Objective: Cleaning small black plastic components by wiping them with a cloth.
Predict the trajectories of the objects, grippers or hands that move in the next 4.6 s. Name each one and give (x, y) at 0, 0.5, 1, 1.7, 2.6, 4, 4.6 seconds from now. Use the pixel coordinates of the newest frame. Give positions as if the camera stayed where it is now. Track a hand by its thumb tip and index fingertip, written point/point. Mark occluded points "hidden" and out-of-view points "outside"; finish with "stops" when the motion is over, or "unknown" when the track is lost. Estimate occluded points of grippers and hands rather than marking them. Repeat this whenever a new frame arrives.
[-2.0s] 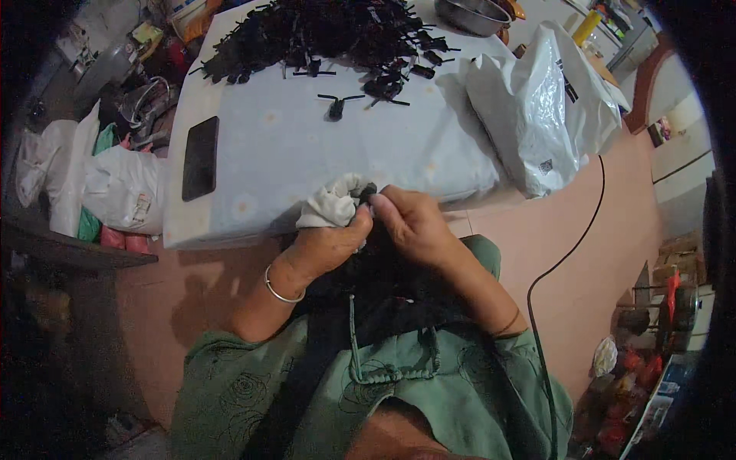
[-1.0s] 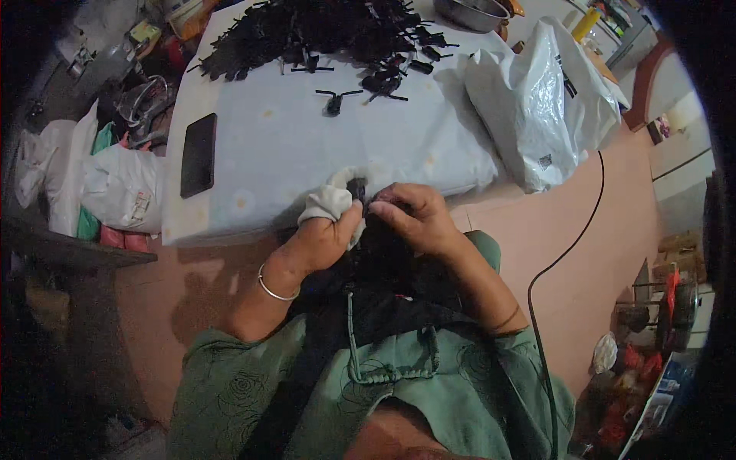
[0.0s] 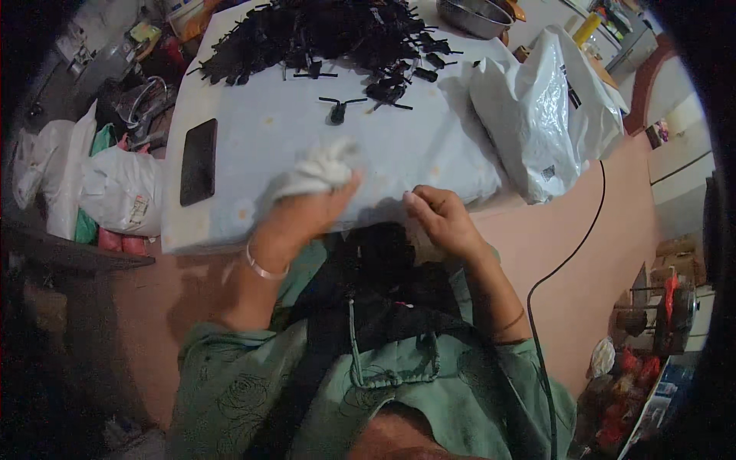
white cloth: (319, 171) (321, 147) (341, 219) (345, 222) (329, 200) (327, 195) (325, 189)
small black plastic component: (338, 112) (365, 145) (391, 210) (382, 218) (359, 189) hidden hidden
small black plastic component: hidden hidden hidden hidden hidden (393, 96) (362, 179)
left hand: (361, 180)/(354, 158) (355, 147)/(350, 143) (390, 220)/(386, 202) (384, 227)/(388, 207) (360, 198)/(363, 181) (364, 201)/(363, 179) (351, 192)/(363, 182)
right hand: (406, 195)/(416, 216) (398, 198)/(405, 196) (375, 225)/(375, 241) (396, 204)/(403, 213) (395, 221)/(394, 210) (408, 114)/(411, 103) (377, 220)/(388, 206)

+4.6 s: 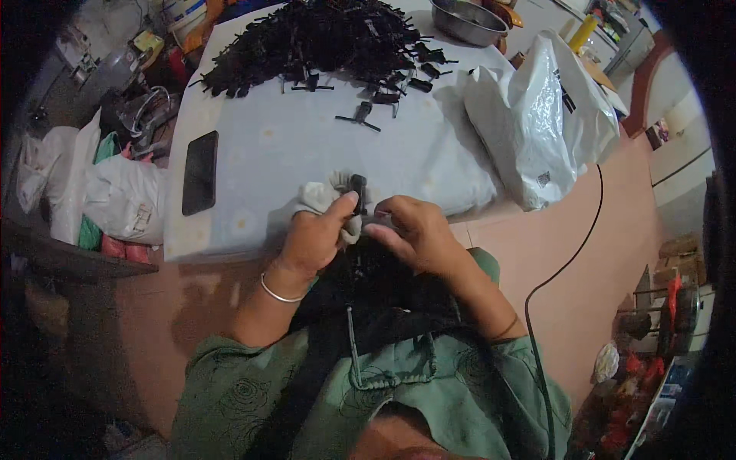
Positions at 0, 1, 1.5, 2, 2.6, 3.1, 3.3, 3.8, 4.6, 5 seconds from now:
white cloth: (322, 199) (334, 214) (323, 205) (335, 209) (318, 206) (319, 202) (316, 195) (329, 211) (329, 204) (332, 212)
small black plastic component: (363, 112) (363, 112) (363, 112) (363, 112) (363, 112) (334, 164) (345, 179) (367, 200) (357, 194) (362, 206)
left hand: (347, 202)/(358, 192) (366, 213)/(363, 196) (352, 199)/(353, 179) (360, 218)/(365, 197) (357, 217)/(354, 182) (321, 177)/(332, 171) (337, 181)/(345, 170) (367, 215)/(366, 200) (356, 205)/(357, 204) (358, 212)/(364, 194)
right hand: (372, 229)/(383, 215) (375, 205)/(369, 219) (385, 221)/(384, 212) (373, 214)/(381, 226) (388, 157)/(398, 159) (370, 184)/(372, 183) (373, 211)/(377, 203) (373, 205)/(382, 215) (388, 216)/(388, 208) (384, 218)/(385, 215)

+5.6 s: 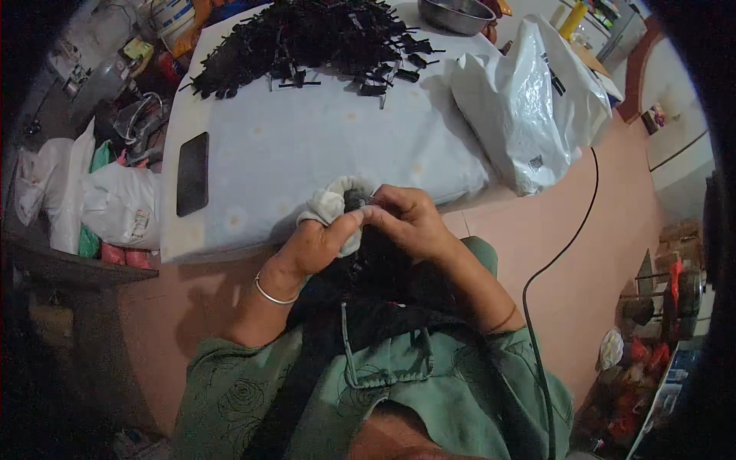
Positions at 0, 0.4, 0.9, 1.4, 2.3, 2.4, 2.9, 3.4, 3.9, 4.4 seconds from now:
white cloth: (329, 205) (332, 211) (327, 204) (331, 3) (297, 96) (294, 102) (249, 135) (230, 144) (230, 199) (248, 258)
bunch of black plastic components: hidden hidden (365, 38) (360, 44) (363, 108) (361, 112) (343, 121) (331, 120) stops
small black plastic component: hidden hidden hidden hidden hidden hidden hidden hidden (290, 203) (276, 253)
left hand: (358, 215)/(368, 196) (356, 213)/(363, 194) (370, 211)/(366, 194) (365, 17)/(356, 11) (339, 106)/(335, 82) (334, 110)/(328, 86) (285, 141)/(283, 118) (260, 134)/(263, 121) (262, 185)/(262, 167) (285, 258)/(269, 229)
right hand: (366, 210)/(372, 214) (363, 209)/(371, 222) (398, 189)/(404, 203) (401, 163)/(410, 169) (415, 160)/(420, 168) (416, 161)/(421, 170) (400, 184)/(401, 167) (413, 176)/(416, 161) (309, 199)/(318, 193) (313, 283)/(297, 273)

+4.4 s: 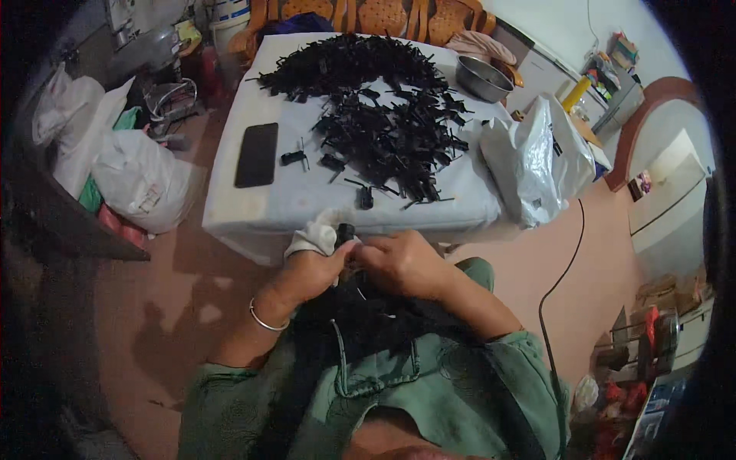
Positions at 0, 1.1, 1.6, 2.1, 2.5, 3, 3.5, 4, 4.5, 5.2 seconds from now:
white cloth: (315, 236) (375, 251) (370, 240) (377, 239) (384, 241) (385, 249) (343, 258) (362, 238) (379, 239) (372, 245)
small black plastic component: (345, 235) (399, 243) (392, 229) (396, 237) (401, 241) (402, 243) hidden hidden hidden hidden
small black plastic component: (365, 198) (365, 198) (365, 198) (365, 198) (365, 198) (365, 198) (366, 196) (412, 236) (411, 237) (401, 234)
left hand: (353, 241)/(342, 214) (403, 251)/(405, 231) (396, 238)/(394, 214) (395, 251)/(405, 237) (404, 252)/(413, 237) (408, 253)/(411, 238) (367, 266)/(366, 261) (391, 252)/(395, 238) (406, 249)/(407, 232) (396, 246)/(397, 226)
right hand: (372, 267)/(363, 254) (404, 246)/(404, 258) (410, 247)/(410, 244) (404, 246)/(404, 255) (405, 250)/(407, 259) (402, 251)/(398, 260) (357, 209)/(375, 203) (398, 250)/(401, 236) (413, 238)/(424, 236) (400, 237)/(392, 249)

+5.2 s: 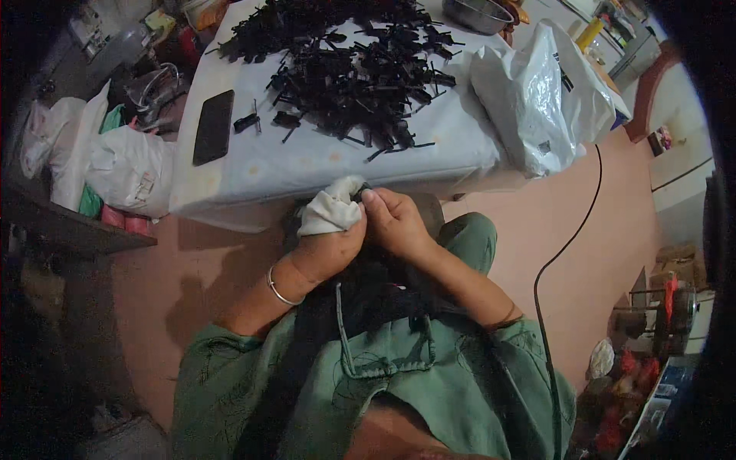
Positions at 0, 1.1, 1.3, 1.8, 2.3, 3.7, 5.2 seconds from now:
white cloth: (331, 208) (328, 211) (336, 217) (329, 194) (340, 201) (377, 192) (336, 185)
small black plastic component: hidden hidden hidden hidden hidden (428, 154) (362, 172)
left hand: (360, 207)/(360, 184) (364, 215)/(361, 191) (364, 212)/(366, 190) (357, 194)/(363, 179) (370, 212)/(380, 191) (397, 182)/(405, 188) (378, 188)/(375, 171)
right hand: (365, 195)/(360, 209) (368, 205)/(371, 223) (364, 206)/(360, 223) (386, 220)/(388, 214) (380, 209)/(385, 216) (444, 169)/(448, 171) (395, 191)/(392, 188)

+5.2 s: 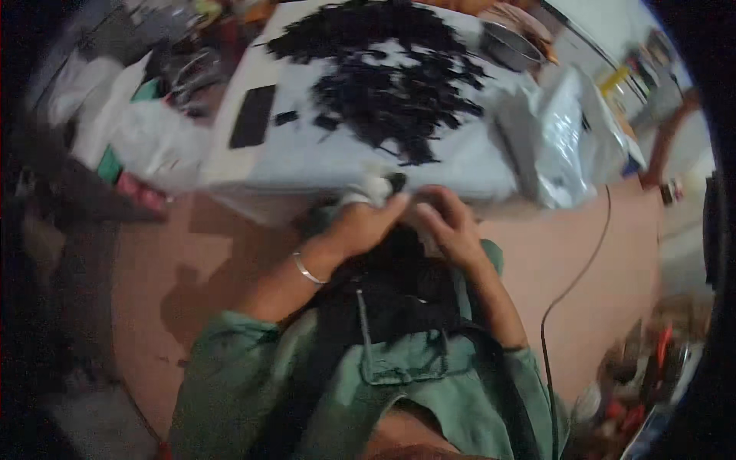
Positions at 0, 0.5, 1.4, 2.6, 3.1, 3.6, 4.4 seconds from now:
white cloth: (370, 190) (392, 212) (385, 211) (379, 201) (373, 202) (367, 190) (381, 203)
small black plastic component: (397, 183) (414, 214) hidden hidden hidden hidden hidden
small black plastic component: hidden hidden hidden (409, 198) (407, 197) (397, 188) (404, 203)
left hand: (409, 200)/(409, 184) (411, 217)/(421, 208) (412, 219)/(418, 202) (410, 210)/(410, 196) (400, 207)/(403, 193) (401, 196)/(400, 184) (403, 213)/(414, 196)
right hand: (423, 207)/(419, 204) (421, 210)/(426, 210) (438, 189)/(439, 189) (411, 204)/(406, 215) (410, 203)/(400, 217) (411, 216)/(406, 217) (420, 229)/(421, 230)

